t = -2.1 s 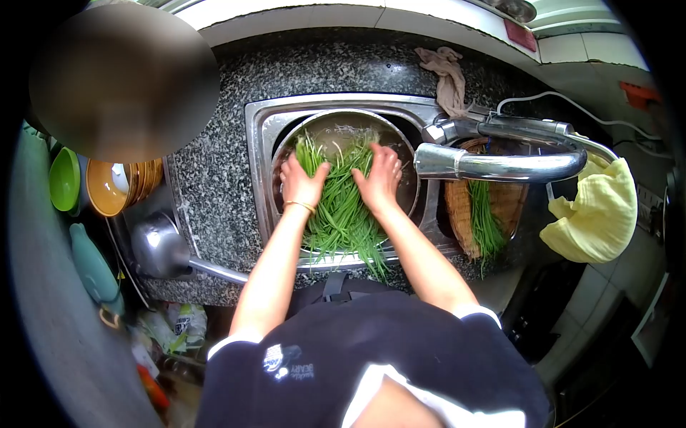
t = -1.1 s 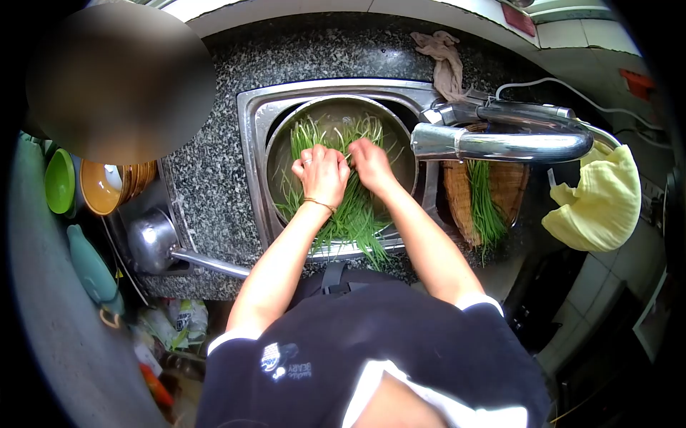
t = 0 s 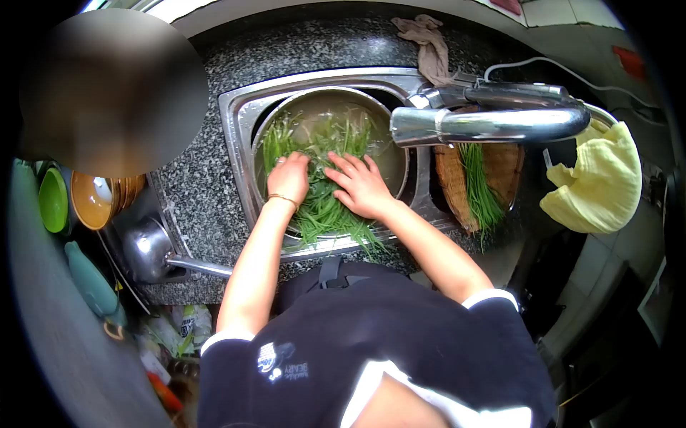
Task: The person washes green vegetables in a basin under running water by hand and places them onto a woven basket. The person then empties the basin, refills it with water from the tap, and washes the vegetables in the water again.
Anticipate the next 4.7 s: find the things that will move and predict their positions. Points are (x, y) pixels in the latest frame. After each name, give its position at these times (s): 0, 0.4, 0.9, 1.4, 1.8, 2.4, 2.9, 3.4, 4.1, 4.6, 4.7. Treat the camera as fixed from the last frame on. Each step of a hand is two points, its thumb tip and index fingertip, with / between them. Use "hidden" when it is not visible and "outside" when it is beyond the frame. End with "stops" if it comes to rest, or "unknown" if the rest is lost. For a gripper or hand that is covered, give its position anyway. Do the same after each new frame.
bunch of long green vegetables: (324, 186) (333, 176) (316, 183) (323, 180) (319, 182) (317, 173) (324, 173) (330, 179) (329, 175) (340, 169) (347, 175)
left hand: (301, 165)/(306, 157) (331, 143)/(326, 142) (297, 160)/(313, 159) (296, 163)/(296, 163) (304, 154)/(298, 146) (282, 176)/(302, 160) (302, 156)/(288, 149) (309, 164)/(281, 135) (290, 160)/(274, 146) (336, 194)/(325, 168) (339, 206)/(335, 180)
right hand: (343, 181)/(341, 161) (354, 150)/(353, 142) (347, 162)/(346, 156) (344, 145)/(343, 131) (323, 147)/(333, 146) (340, 178)/(328, 146) (347, 161)/(364, 132) (328, 171)/(322, 153) (361, 141)/(375, 127) (327, 169)/(339, 143) (331, 184)/(340, 149)

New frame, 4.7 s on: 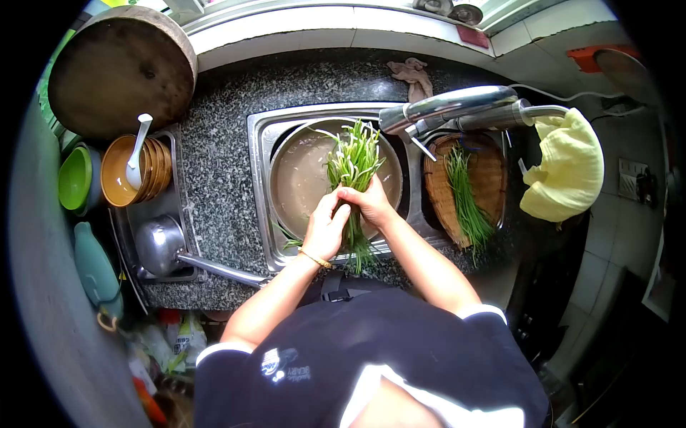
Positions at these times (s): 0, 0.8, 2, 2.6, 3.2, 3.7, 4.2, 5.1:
bunch of long green vegetables: (354, 184) (357, 196) (357, 194) (357, 194) (356, 195) (348, 199) stops
left hand: (346, 208)/(343, 189) (314, 167)/(313, 174) (329, 178)/(326, 171) (313, 169)/(316, 160) (324, 165)/(326, 158) (323, 158)/(317, 156) (307, 157)/(308, 167) (308, 168)/(308, 168)
right hand: (341, 189)/(349, 165) (347, 192)/(355, 169) (342, 179)/(354, 161) (341, 180)/(352, 161) (339, 181)/(343, 165) (329, 195)/(330, 167) (332, 192)/(334, 167) (337, 191)/(341, 164)

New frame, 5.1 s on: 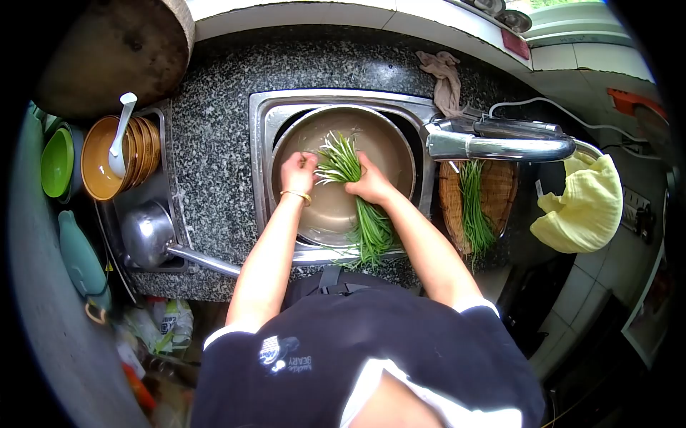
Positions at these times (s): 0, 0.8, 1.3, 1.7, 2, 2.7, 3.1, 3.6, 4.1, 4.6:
bunch of long green vegetables: (357, 194) (441, 190) (484, 214) (484, 214) (484, 214) (482, 206) (476, 204) stops
round steel basin: (343, 175) (343, 175) (343, 175) (343, 175) (343, 175) (340, 178) (346, 189) (346, 198) (332, 211) (356, 200)
left hand: (314, 157)/(314, 157) (309, 193)/(285, 169) (316, 239)/(309, 226) (303, 260)/(297, 249) (308, 263)/(303, 253) (301, 218)/(291, 232) (298, 233)/(295, 239) (296, 252)/(293, 242) (296, 274)/(291, 280) (317, 267)/(313, 256)
right hand: (346, 188)/(351, 156) (430, 202)/(434, 164) (458, 203)/(470, 186) (338, 186)/(349, 171) (296, 179)/(302, 164) (479, 205)/(488, 191) (513, 208)/(530, 194) (457, 225)/(451, 208) (394, 240)/(404, 216) (421, 237)/(435, 213)

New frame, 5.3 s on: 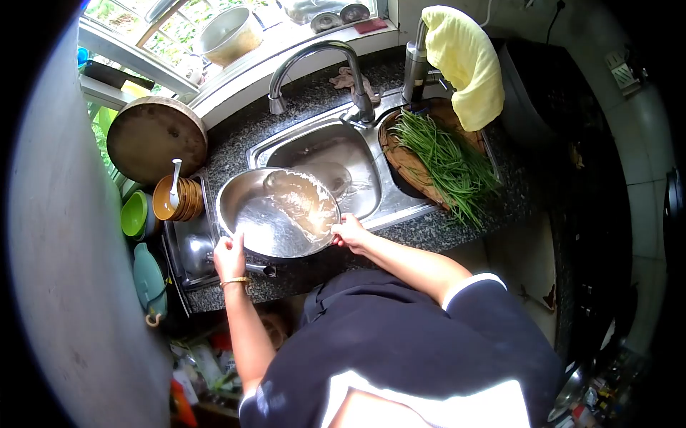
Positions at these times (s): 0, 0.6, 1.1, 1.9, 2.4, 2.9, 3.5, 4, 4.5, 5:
round steel basin: (279, 212) (266, 180) (249, 173) (247, 172) (261, 175) (324, 183) (318, 186) (285, 166) (295, 176) (319, 184)
small metal sink strainer: (333, 178) (333, 178) (333, 178) (321, 179) (344, 190) hidden hidden hidden (298, 178) hidden
left hand: (241, 232)/(235, 250) (232, 209)/(235, 196) (225, 233)/(210, 208) (215, 216)/(215, 225) (233, 208)/(232, 207) (277, 206)/(267, 200) (264, 211)/(260, 201) (225, 188)/(216, 175) (254, 155)/(237, 136) (276, 215)/(265, 206)
right hand: (332, 229)/(331, 224) (298, 230)/(297, 232) (328, 210)/(334, 201) (329, 171)/(329, 175) (351, 208)/(353, 203) (368, 157)/(375, 132) (349, 166)/(366, 145) (335, 180)/(339, 167) (316, 207)/(305, 211) (360, 188)/(372, 169)

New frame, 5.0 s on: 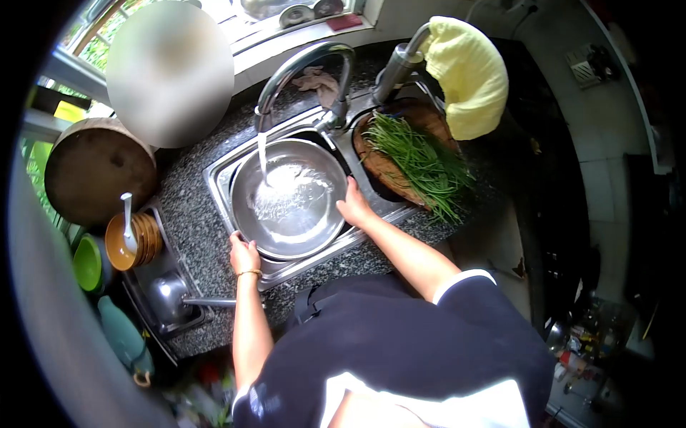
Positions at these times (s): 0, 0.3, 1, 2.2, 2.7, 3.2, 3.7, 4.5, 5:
bunch of long green vegetables: (417, 162) (422, 158) (413, 157) (295, 210) (295, 210) (295, 210) (295, 210) (282, 208) (263, 201)
left hand: (252, 242)/(237, 233) (255, 243)/(236, 235) (263, 255)/(251, 243) (251, 278)/(240, 268) (251, 264)/(241, 253) (273, 238)/(265, 226) (278, 226)/(272, 222) (274, 214)/(251, 207) (243, 158)/(241, 162)
right hand: (341, 200)/(349, 178) (385, 158)/(408, 119) (399, 157)/(406, 124) (307, 199)/(313, 189) (398, 137)/(400, 143) (382, 171)/(384, 169) (322, 179)/(318, 172) (309, 193)/(314, 165) (299, 198)/(303, 192)

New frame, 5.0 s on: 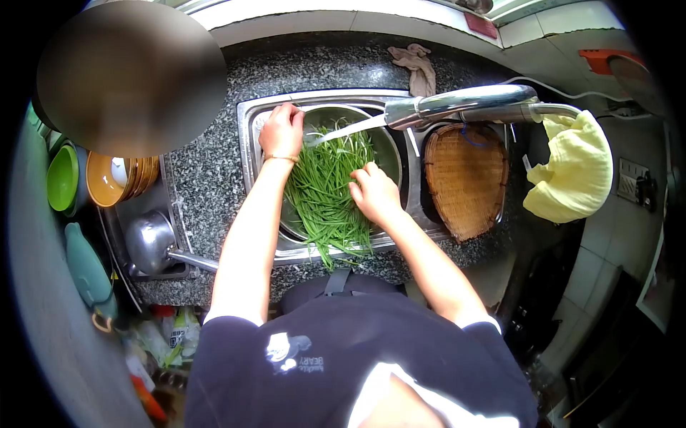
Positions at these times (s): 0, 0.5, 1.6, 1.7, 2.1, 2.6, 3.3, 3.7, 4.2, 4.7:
left hand: (303, 112)/(297, 115) (334, 240)/(339, 234) (312, 143)/(318, 142) (317, 140)/(323, 140) (323, 139)/(339, 140) (348, 200)/(345, 168) (348, 212)/(343, 210) (343, 223)/(338, 219) (296, 169)/(283, 168) (308, 182)/(283, 166)
right hand: (351, 187)/(357, 180) (327, 207)/(322, 204) (365, 215)/(373, 189) (364, 216)/(371, 190) (368, 214)/(373, 194) (351, 199)/(345, 187) (359, 211)/(358, 203) (355, 222)/(352, 218) (359, 169)/(368, 148) (345, 182)/(361, 155)

